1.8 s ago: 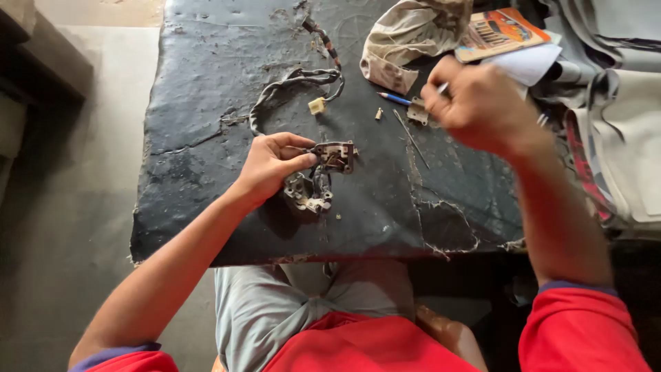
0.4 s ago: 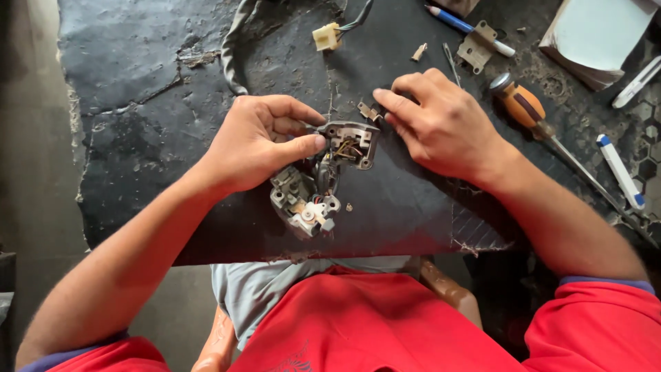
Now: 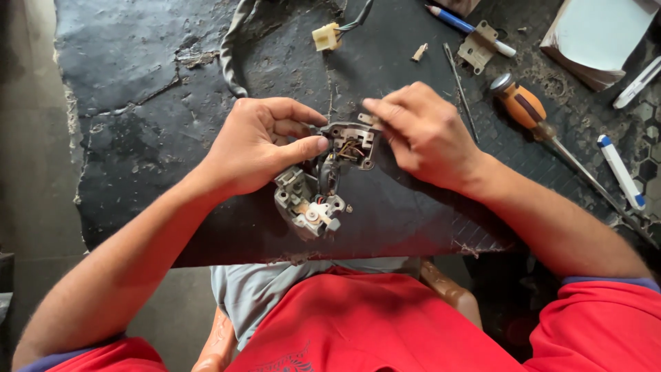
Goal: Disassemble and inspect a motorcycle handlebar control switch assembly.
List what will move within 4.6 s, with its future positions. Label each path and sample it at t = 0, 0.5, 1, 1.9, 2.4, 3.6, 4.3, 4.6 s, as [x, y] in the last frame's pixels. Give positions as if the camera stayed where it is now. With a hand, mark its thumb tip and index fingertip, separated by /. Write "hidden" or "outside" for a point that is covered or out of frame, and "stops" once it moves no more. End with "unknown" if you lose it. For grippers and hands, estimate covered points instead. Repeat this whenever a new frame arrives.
grey handlebar switch assembly with cable: [327, 175] [330, 181] [331, 183] [327, 178] [346, 165] [336, 162] [340, 156] [331, 151]
small metal retaining plate: [370, 120] [360, 114] [370, 156] [363, 159] [351, 144] [357, 143] hidden hidden
left hand: [323, 144]/[325, 127] [325, 152]/[326, 130] [326, 152]/[326, 131] [324, 148]/[325, 129] [310, 155]/[302, 120] [324, 222]/[316, 168] [333, 206]/[337, 167] [329, 212]/[333, 153]
right hand: [383, 132]/[366, 107] [372, 123]/[370, 107] [377, 157]/[390, 139] [369, 166]/[375, 148] [367, 163]/[369, 146] [379, 159]/[375, 159] [365, 206]/[367, 188] [370, 207]/[367, 191]

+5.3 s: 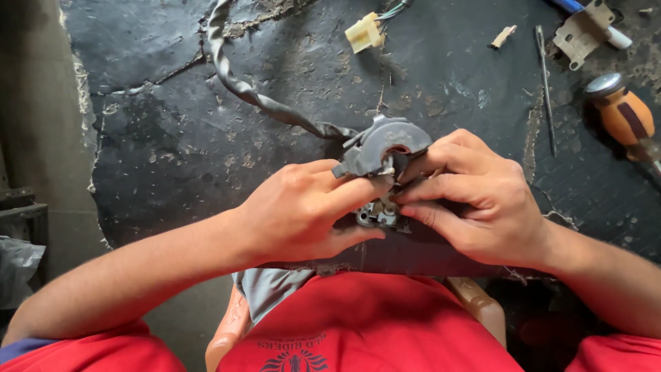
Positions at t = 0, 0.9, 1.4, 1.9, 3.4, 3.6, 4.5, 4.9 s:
left hand: [372, 240]/[382, 193] [372, 239]/[375, 189] [368, 242]/[368, 196] [370, 237]/[371, 188] [379, 237]/[365, 213] [381, 236]/[364, 215] [379, 235]/[380, 209] [377, 238]/[387, 200]
right hand: [409, 210]/[404, 193] [435, 205]/[439, 194] [421, 215]/[420, 188] [400, 205]/[407, 191] [396, 192]/[402, 177] [394, 188]/[405, 174] [402, 188]/[397, 176] [417, 181]/[409, 170]

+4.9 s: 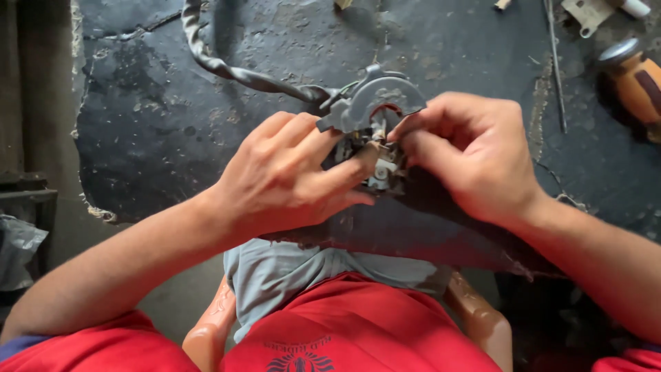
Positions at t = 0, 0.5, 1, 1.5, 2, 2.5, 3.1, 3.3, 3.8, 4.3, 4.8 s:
grey handlebar switch assembly with cable: [376, 130] [364, 133] [381, 143] [381, 155] [378, 157] [373, 147] [375, 145] [370, 144] [348, 148] [358, 152] [365, 151]
left hand: [362, 201]/[371, 157] [364, 198]/[365, 152] [360, 187]/[354, 148] [340, 180]/[352, 149] [332, 185]/[344, 149] [350, 165]/[348, 150] [343, 167]/[341, 152] [339, 162]/[342, 147] [330, 158]/[324, 146] [333, 175]/[327, 158] [351, 231]/[316, 182]
right hand: [405, 141]/[397, 131] [424, 169]/[387, 142] [411, 164]/[388, 140] [389, 170]/[405, 157] [389, 164]/[403, 152] [384, 178]/[382, 159] [369, 172]/[373, 149] [367, 176]/[383, 158] [363, 171]/[362, 162] [375, 154]/[367, 156] [385, 166]/[377, 167]

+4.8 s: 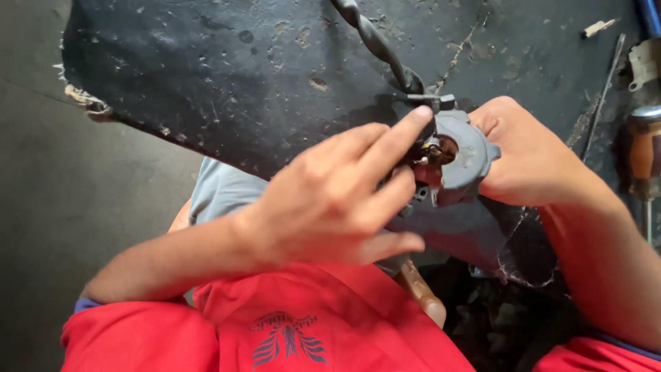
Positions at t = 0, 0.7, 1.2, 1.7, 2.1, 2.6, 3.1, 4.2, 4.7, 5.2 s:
grey handlebar switch assembly with cable: [440, 159] [446, 171] [438, 167] [438, 141] [444, 137] [447, 144] [442, 153] [439, 172] stops
small metal retaining plate: hidden hidden hidden hidden hidden [444, 167] [559, 193] hidden hidden hidden
left hand: [403, 238]/[393, 177] [408, 185]/[401, 173] [394, 177]/[425, 158] [403, 193]/[422, 179] [399, 187]/[417, 169] [406, 180]/[431, 160] [405, 198]/[416, 160] [406, 189]/[422, 160] [442, 201]/[419, 158] [438, 197]/[417, 163]
right hand: [437, 176]/[429, 174] [436, 182]/[441, 168] [439, 194]/[429, 167] [464, 127]/[438, 138] [432, 188]/[437, 162] [458, 164]/[457, 156] [561, 186]/[548, 184] [476, 208]/[471, 193] [468, 196]/[459, 183] [442, 198]/[439, 173]

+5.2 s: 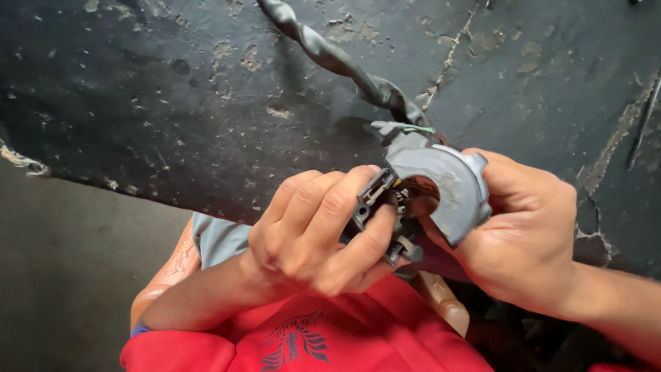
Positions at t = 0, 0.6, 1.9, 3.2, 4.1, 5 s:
grey handlebar switch assembly with cable: [419, 197] [420, 201] [421, 199] [427, 201] [423, 198] [419, 216]
left hand: [408, 235]/[385, 192] [401, 230]/[385, 194] [394, 226]/[379, 201] [383, 220]/[387, 211] [389, 232]/[392, 212] [380, 230]/[376, 233]
right hand: [429, 214]/[426, 186] [416, 209]/[414, 179] [431, 226]/[425, 192] [415, 207]/[418, 192] [422, 209]/[417, 193] [416, 216]/[420, 209]

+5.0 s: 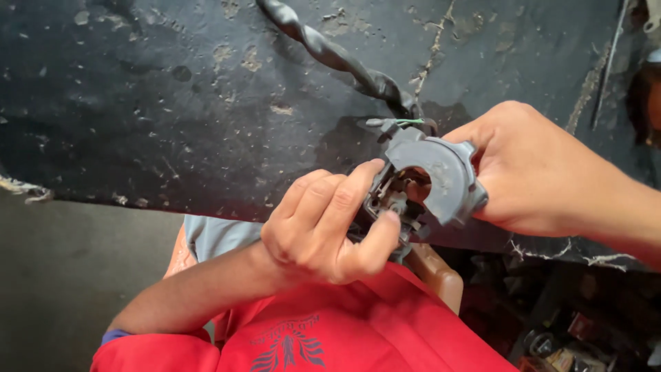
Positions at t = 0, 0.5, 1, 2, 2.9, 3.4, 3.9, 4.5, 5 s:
grey handlebar switch assembly with cable: [418, 188] [411, 190] [410, 177] [411, 187] [422, 177] [440, 152] [413, 126] [439, 154] [432, 159]
left hand: [386, 204]/[386, 207] [383, 204]/[383, 193] [377, 211]/[385, 188] [378, 205]/[402, 186] [389, 207]/[419, 195] [367, 192]/[407, 167] [368, 191]/[398, 171] [402, 222]/[409, 191] [372, 248]/[388, 204]
right hand: [413, 190]/[415, 184] [422, 200]/[442, 188] [419, 189]/[439, 199] [442, 187]/[416, 188] [442, 181]/[430, 184] unknown

